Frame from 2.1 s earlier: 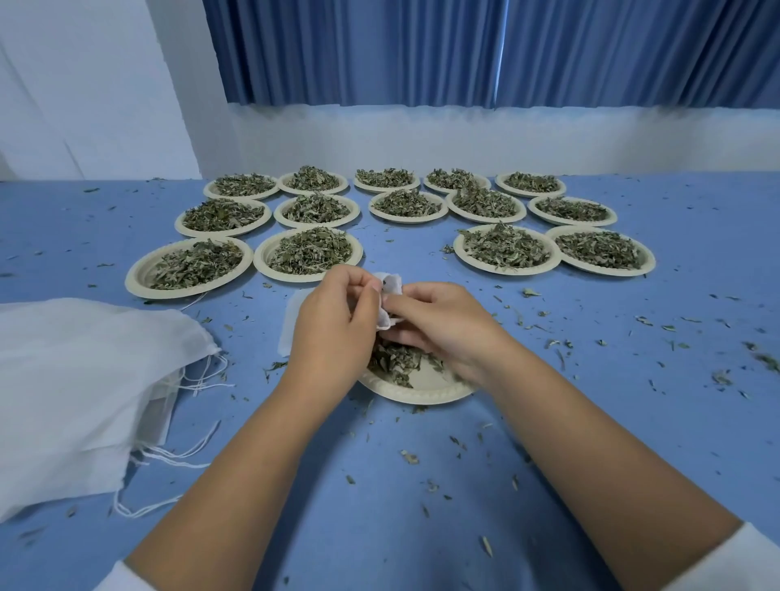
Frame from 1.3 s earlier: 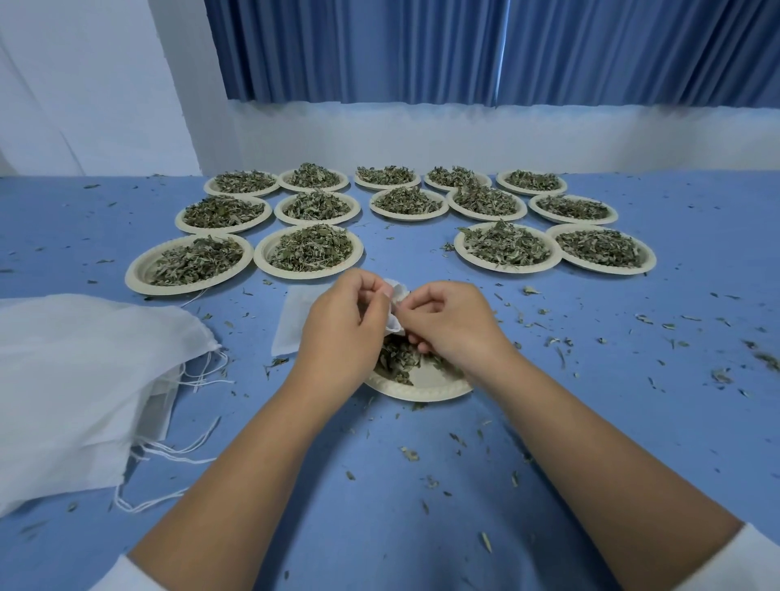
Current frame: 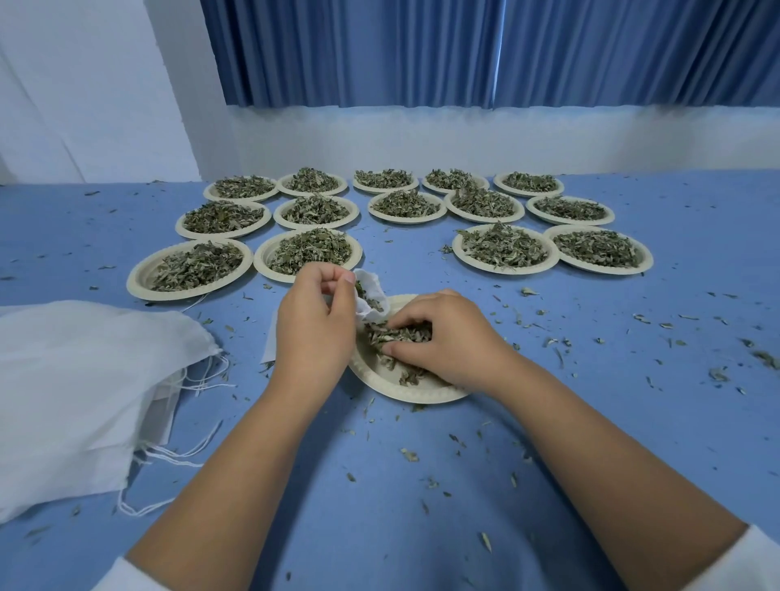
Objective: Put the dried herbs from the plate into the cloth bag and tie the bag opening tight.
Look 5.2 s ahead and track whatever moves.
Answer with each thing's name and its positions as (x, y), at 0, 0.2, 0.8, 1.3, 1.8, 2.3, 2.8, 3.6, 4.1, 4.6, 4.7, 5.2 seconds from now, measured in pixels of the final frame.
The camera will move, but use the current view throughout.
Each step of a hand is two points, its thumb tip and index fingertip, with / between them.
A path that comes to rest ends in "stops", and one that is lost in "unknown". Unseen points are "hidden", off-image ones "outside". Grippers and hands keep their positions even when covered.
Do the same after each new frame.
small white drawstring cloth bag: (368, 300) (364, 296) (307, 314) (303, 318) (306, 316) (301, 317) (304, 316) (375, 302) (375, 301) (382, 304) (292, 327) (293, 324)
dried green herbs: (400, 334) (413, 322) (407, 308) (406, 315) (418, 363) (418, 363) (418, 363) (401, 344) (413, 335) (415, 284) (405, 289) (405, 307)
left hand: (343, 269)/(349, 275) (339, 267)/(346, 273) (391, 292)/(397, 300) (393, 292)/(397, 299) (400, 295)/(405, 302) (385, 288)/(389, 294) (396, 292)/(402, 300) (355, 273)/(361, 281) (355, 271)/(361, 279) (367, 275)/(372, 284) (372, 278)/(378, 286) (382, 283)/(387, 289)
right hand: (376, 345)/(376, 329) (387, 326)/(399, 314) (399, 318)/(404, 311) (402, 306)/(401, 298) (394, 308)/(402, 296) (391, 292)/(388, 303) (393, 316)/(390, 313) (399, 354)/(397, 321) (396, 328)/(398, 320) (415, 273)/(409, 275) (409, 277)/(401, 279) (393, 307)/(398, 298)

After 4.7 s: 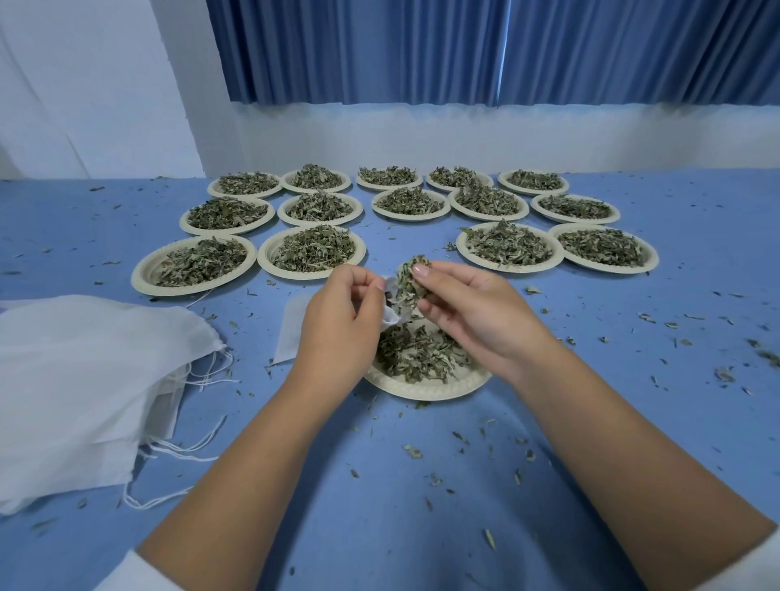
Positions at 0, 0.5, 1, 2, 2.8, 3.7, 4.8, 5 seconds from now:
small white drawstring cloth bag: (296, 323) (298, 320) (302, 321) (407, 308) (322, 311) (392, 294) stops
dried green herbs: (411, 285) (410, 303) (408, 305) (415, 358) (415, 358) (415, 358) (405, 345) (412, 343)
left hand: (377, 275)/(383, 282) (386, 280)/(392, 285) (393, 288)/(399, 294) (404, 280)/(410, 286) (413, 286)/(417, 295) (373, 272)/(377, 280) stops
right hand: (413, 274)/(406, 276) (397, 304)/(402, 295) (409, 298)/(401, 284) (400, 297)/(391, 301) (395, 308)/(391, 313) (413, 324)/(423, 305) (400, 359)/(394, 330) (410, 355)/(400, 334)

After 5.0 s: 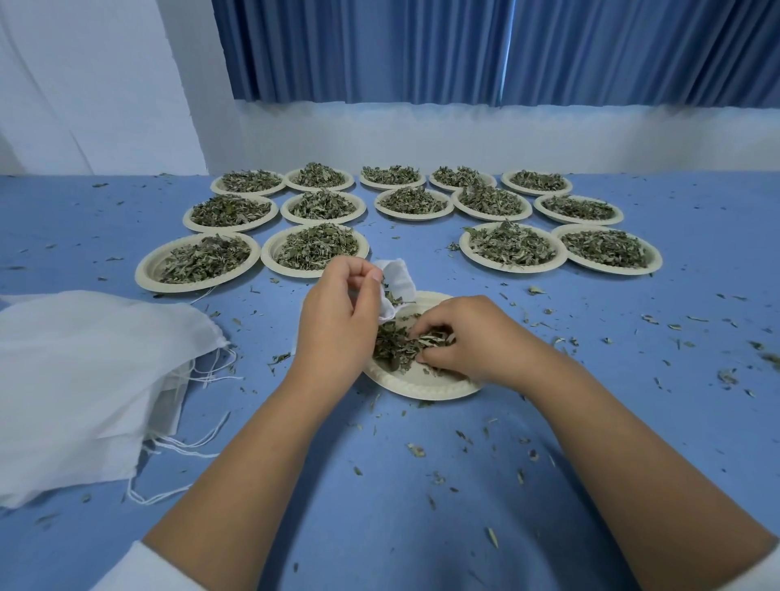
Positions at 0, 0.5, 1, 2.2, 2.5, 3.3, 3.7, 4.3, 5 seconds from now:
small white drawstring cloth bag: (394, 290) (392, 291) (316, 316) (321, 309) (315, 314) (297, 327) (309, 317) (412, 310) (387, 286)
dried green herbs: (417, 341) (444, 274) (430, 306) (427, 300) (419, 306) (397, 289) (411, 295) (412, 353) (414, 343)
left hand: (373, 266)/(380, 275) (374, 267)/(379, 277) (406, 284)/(410, 288) (411, 289)/(417, 297) (403, 285)/(409, 291) (384, 274)/(390, 280) (401, 280)/(406, 288) (404, 283)/(411, 290) (362, 254)/(372, 262)
right hand: (413, 354)/(404, 333) (435, 281)/(433, 268) (417, 315)/(408, 310) (403, 302)/(429, 295) (404, 297)/(420, 301) (394, 306)/(390, 287) (408, 292)/(410, 284) (401, 305)/(412, 312) (395, 355)/(386, 331)

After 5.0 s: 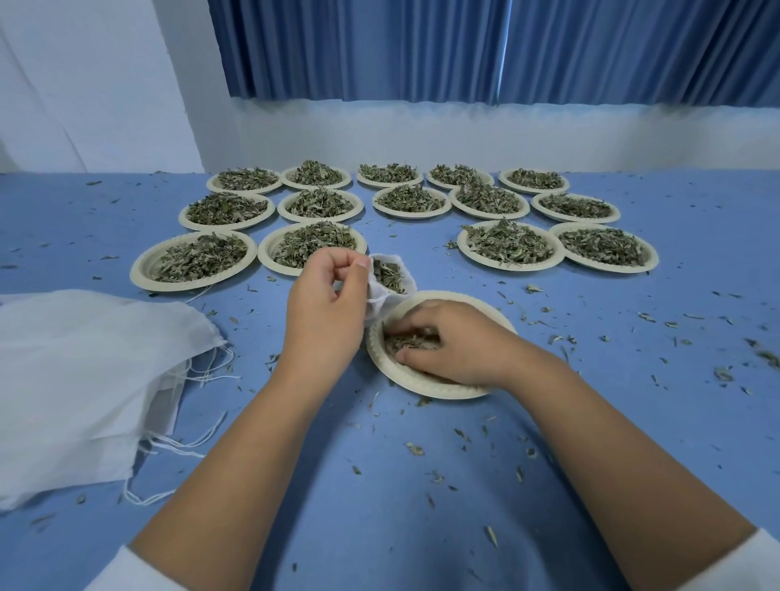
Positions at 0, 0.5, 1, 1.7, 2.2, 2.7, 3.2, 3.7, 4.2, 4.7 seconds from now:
small white drawstring cloth bag: (385, 284) (388, 286) (393, 290) (405, 299) (321, 319) (315, 319) (314, 323) (412, 300) (325, 319) (404, 297)
dried green herbs: (412, 341) (429, 357) (419, 355) (447, 292) (434, 301) (423, 294) (417, 300) (414, 298) (410, 295) (407, 292)
left hand: (360, 252)/(370, 260) (363, 255)/(373, 264) (368, 257)/(377, 268) (390, 274)/(395, 281) (416, 294)/(420, 302) (408, 286)/(414, 293) (404, 282)/(412, 288) (405, 277)/(412, 282) (416, 288)/(422, 294) (383, 266)/(392, 275)
right hand: (394, 353)/(384, 329) (409, 340)/(412, 320) (403, 368)/(392, 352) (432, 283)/(429, 281) (410, 308)/(437, 295) (424, 292)/(424, 278) (414, 284)/(410, 283) (406, 289)/(404, 288) (394, 306)/(412, 308) (411, 280)/(422, 270)

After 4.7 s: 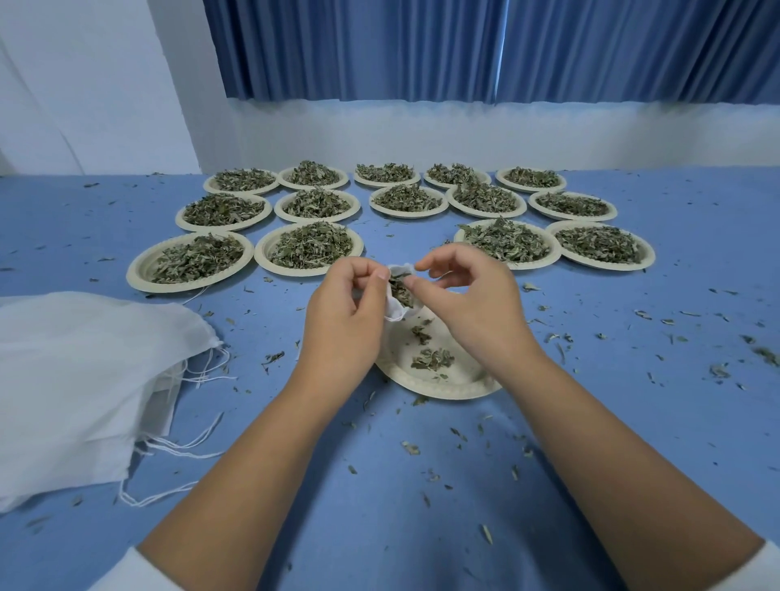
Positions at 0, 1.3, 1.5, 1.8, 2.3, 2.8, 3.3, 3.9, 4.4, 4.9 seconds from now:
right hand: (406, 280)/(417, 269) (413, 373)/(405, 349) (420, 361)/(408, 355) (428, 336)/(413, 334) (400, 289)/(399, 276) (415, 298)/(400, 289) (428, 285)/(423, 272) (438, 357)/(420, 362) (418, 287)/(409, 272) (403, 290)/(414, 277)

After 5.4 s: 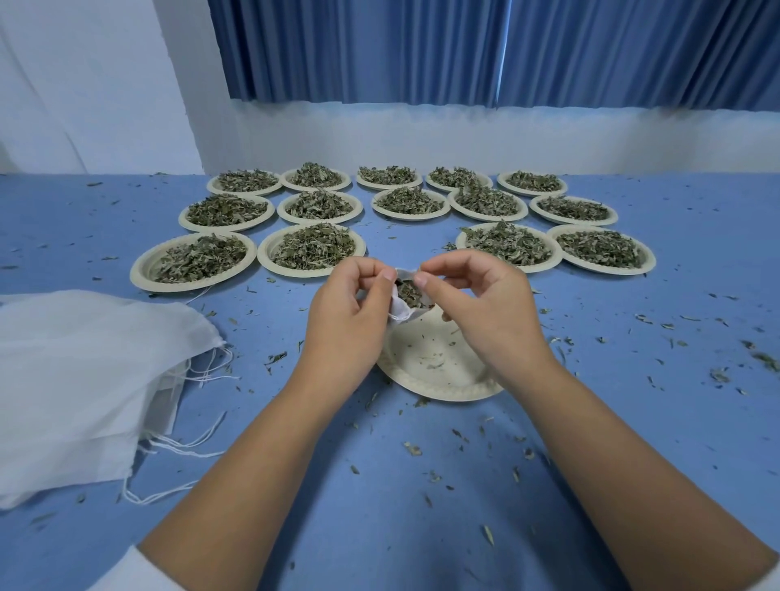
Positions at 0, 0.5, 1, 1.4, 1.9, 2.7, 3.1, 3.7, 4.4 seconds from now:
small white drawstring cloth bag: (407, 299) (414, 301) (343, 314) (416, 300) (409, 297) (422, 306) (429, 309) (413, 292) (425, 271)
left hand: (386, 265)/(396, 275) (397, 269)/(404, 278) (437, 293)/(442, 305) (394, 271)/(404, 282) (388, 266)/(398, 277) (415, 278)/(424, 289) (426, 286)/(436, 295) (394, 269)/(404, 278) (433, 301)/(434, 284)
right hand: (414, 278)/(422, 267) (404, 300)/(399, 294) (421, 322)/(426, 316) (400, 293)/(408, 292) (415, 276)/(412, 286) (406, 293)/(390, 295) (397, 318)/(393, 307) (412, 292)/(395, 292) (457, 275)/(450, 286)

